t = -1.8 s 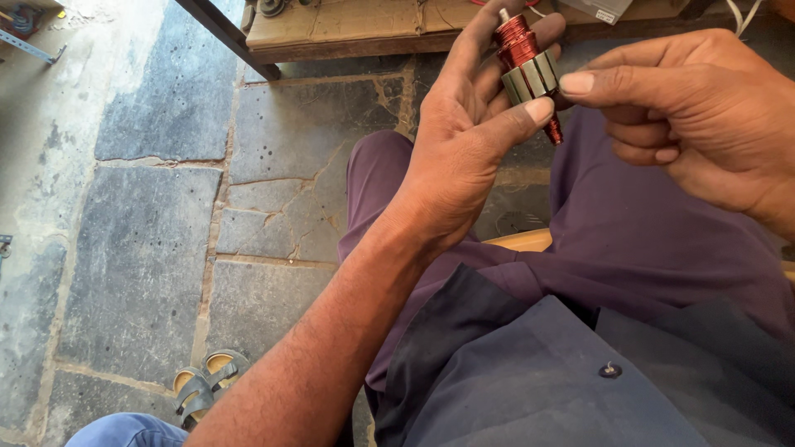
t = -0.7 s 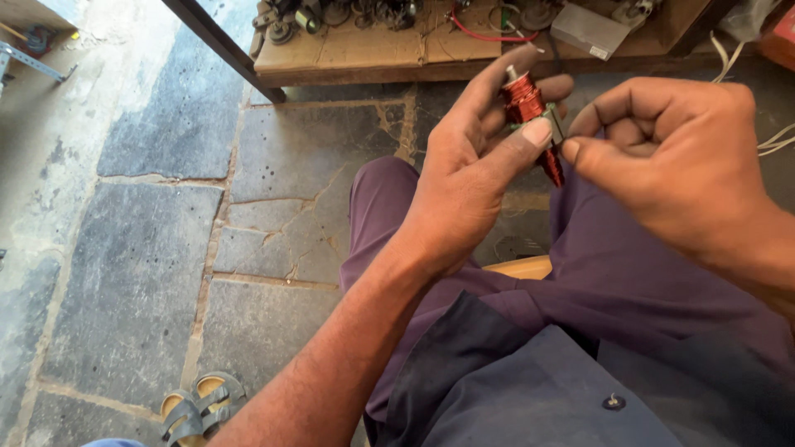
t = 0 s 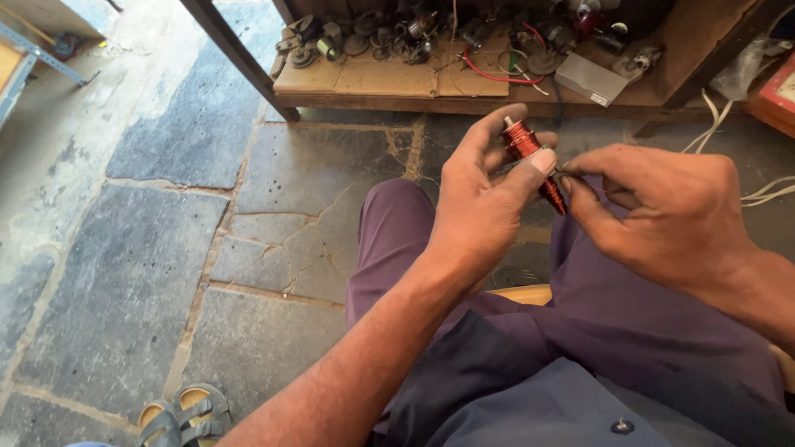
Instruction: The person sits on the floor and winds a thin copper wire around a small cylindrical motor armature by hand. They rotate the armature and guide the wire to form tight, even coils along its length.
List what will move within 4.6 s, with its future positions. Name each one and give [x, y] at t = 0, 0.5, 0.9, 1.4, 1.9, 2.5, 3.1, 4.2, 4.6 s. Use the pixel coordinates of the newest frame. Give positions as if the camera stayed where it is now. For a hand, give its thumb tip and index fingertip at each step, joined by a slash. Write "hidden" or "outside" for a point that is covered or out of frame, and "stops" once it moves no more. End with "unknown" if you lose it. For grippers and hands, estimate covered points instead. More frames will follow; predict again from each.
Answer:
copper-wound motor armature: [534, 164] [566, 122] [594, 111] [544, 191] [508, 250] [495, 242] [510, 170] [533, 133] [540, 132]
left hand: [545, 157]/[521, 109] [587, 130]/[573, 51] [613, 127]/[608, 49] [559, 201]/[544, 133] [512, 250]/[491, 200] [494, 233]/[479, 196] [527, 173]/[508, 109] [553, 144]/[542, 70] [555, 144]/[550, 68]
right hand: [571, 184]/[572, 166] [624, 133]/[598, 150] [638, 137]/[648, 158] [588, 206]/[579, 215] [534, 261]/[541, 268] [526, 262]/[531, 244] [548, 166]/[568, 200] [576, 147]/[612, 167] [591, 146]/[594, 170]

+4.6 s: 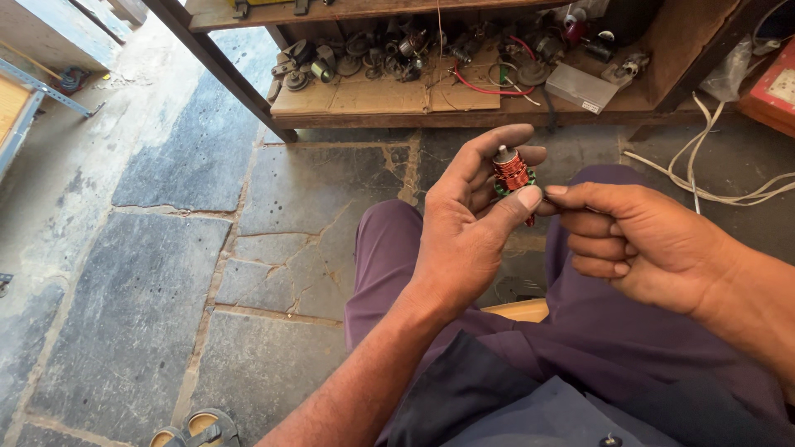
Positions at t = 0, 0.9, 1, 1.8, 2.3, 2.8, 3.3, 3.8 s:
copper-wound motor armature: [515, 183] [517, 182] [518, 183] [526, 196] [520, 210] [510, 185] [519, 180] [523, 183]
left hand: [528, 193]/[523, 131] [534, 195]/[524, 129] [535, 196]/[525, 129] [524, 184]/[511, 147] [518, 172]/[529, 179] [528, 178]/[511, 116] [539, 192]/[530, 124] [543, 194]/[533, 127]
right hand: [563, 193]/[566, 213] [561, 192]/[612, 209] [560, 191]/[613, 210] [560, 201]/[567, 200] [548, 221]/[560, 208] [560, 195]/[556, 219] [563, 198]/[601, 212] [565, 205]/[553, 210]

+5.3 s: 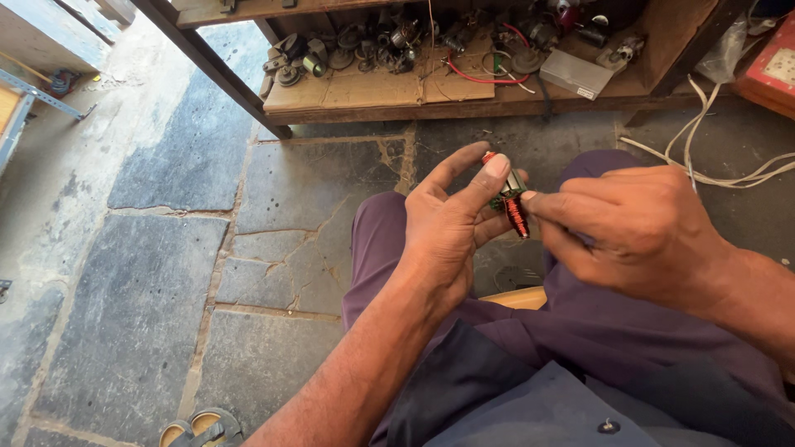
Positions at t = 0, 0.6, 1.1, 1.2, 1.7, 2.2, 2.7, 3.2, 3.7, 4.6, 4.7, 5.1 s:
copper-wound motor armature: [507, 192] [505, 178] [513, 179] [514, 180] [515, 183] [514, 189] [507, 193] [509, 200] [524, 203] [524, 198] [520, 202] [512, 218]
left hand: [500, 163]/[488, 148] [500, 159]/[481, 124] [523, 171]/[500, 120] [525, 171]/[502, 119] [518, 167]/[498, 123] [538, 184]/[511, 116] [528, 206]/[495, 126] [528, 220]/[490, 163] [525, 205]/[545, 189] [528, 175]/[536, 183] [522, 178]/[533, 186] [515, 185]/[531, 212]
right hand: [545, 222]/[532, 202] [543, 190]/[529, 197] [558, 197]/[546, 207] [557, 194]/[544, 207] [544, 204]/[543, 202] [545, 210]/[541, 206] [555, 210]/[544, 210] [553, 221]/[536, 193] [539, 205]/[533, 186] [553, 178]/[545, 177] [549, 184]/[539, 181] [535, 206]/[535, 201]

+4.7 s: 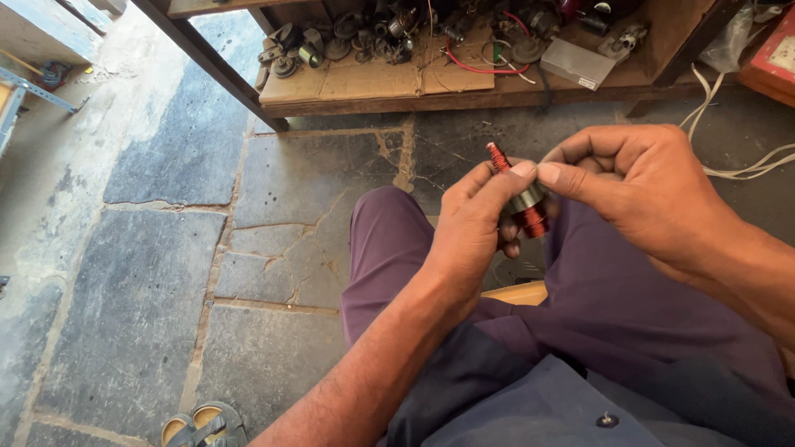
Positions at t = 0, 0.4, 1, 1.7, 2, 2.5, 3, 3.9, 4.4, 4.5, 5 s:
copper-wound motor armature: [520, 194] [511, 209] [511, 211] [483, 185] [481, 182] [481, 177] [454, 172] [494, 190] [387, 140] [410, 143] [489, 160]
thin copper wire: hidden hidden hidden [540, 152] [548, 149] [549, 122] [522, 102] hidden hidden hidden [543, 119]
left hand: [522, 168]/[533, 176] [515, 176]/[531, 203] [503, 182]/[525, 210] [479, 154]/[500, 178] [472, 154]/[498, 177] [478, 149]/[499, 146] [454, 142]/[468, 152] [507, 165]/[512, 169] [377, 112]/[397, 122] [398, 116]/[413, 124] [505, 157]/[508, 128]
right hand: [549, 174]/[540, 172] [536, 197]/[535, 192] [536, 196]/[540, 175] [591, 142]/[591, 145] [618, 138]/[611, 143] [621, 111]/[614, 114] [681, 38]/[677, 69] [573, 173]/[577, 157] [637, 87]/[643, 84] [616, 90]/[608, 94] [615, 86]/[579, 82]

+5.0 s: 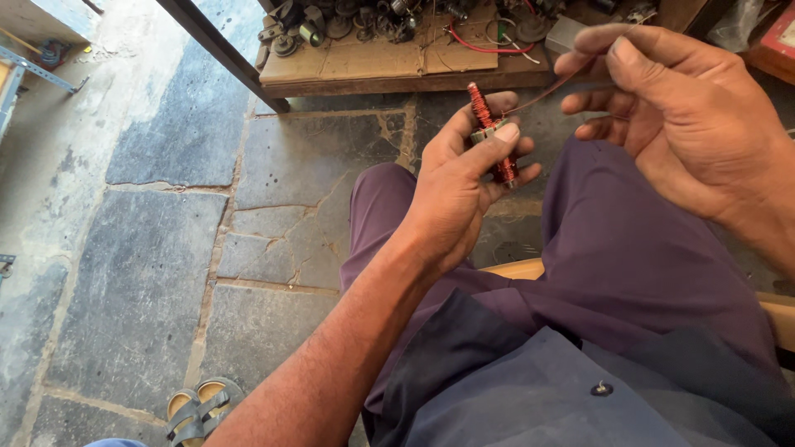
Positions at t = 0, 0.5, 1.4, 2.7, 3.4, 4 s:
copper-wound motor armature: [494, 134] [511, 128] [521, 132] [522, 150] [523, 160] [507, 162]
thin copper wire: [550, 88] [546, 88] [551, 118] hidden hidden [548, 138]
left hand: [511, 129]/[514, 100] [522, 127]/[520, 87] [529, 133]/[532, 90] [556, 172]/[507, 88] [558, 180]/[530, 105] [529, 174]/[511, 131]
right hand: [628, 51]/[590, 48] [582, 98]/[578, 87] [580, 115]/[575, 110] [559, 147]/[553, 129] [559, 152]/[563, 131] [611, 79]/[606, 80]

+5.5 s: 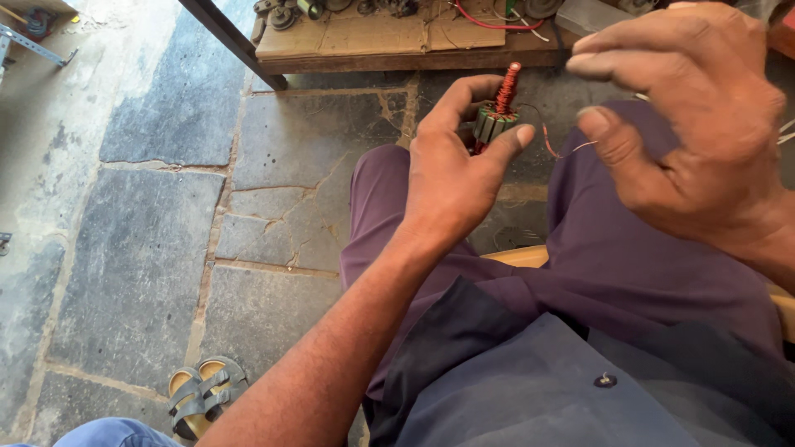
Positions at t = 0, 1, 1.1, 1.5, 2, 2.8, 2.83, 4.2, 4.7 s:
copper-wound motor armature: [496, 124] [528, 138] [531, 137] [513, 119] [497, 115] [518, 104] [520, 103] [539, 96] [534, 93]
thin copper wire: [562, 154] hidden hidden hidden [526, 114] [597, 33] [599, 32] [594, 78] [572, 74]
left hand: [528, 129]/[504, 85] [551, 148]/[547, 91] [554, 144]/[551, 90] [537, 117]/[539, 95] [503, 107]/[500, 116] [417, 57]/[538, 69] [423, 56]/[540, 68] [498, 121]/[547, 71] [489, 116]/[542, 65]
right hand: [588, 110]/[597, 68] [563, 125]/[565, 114] [566, 121]/[571, 115] [548, 110]/[551, 111] [549, 109]/[547, 109] [672, 1]/[664, 39] outside/[665, 37] [634, 22]/[624, 23] [602, 66]/[602, 66]

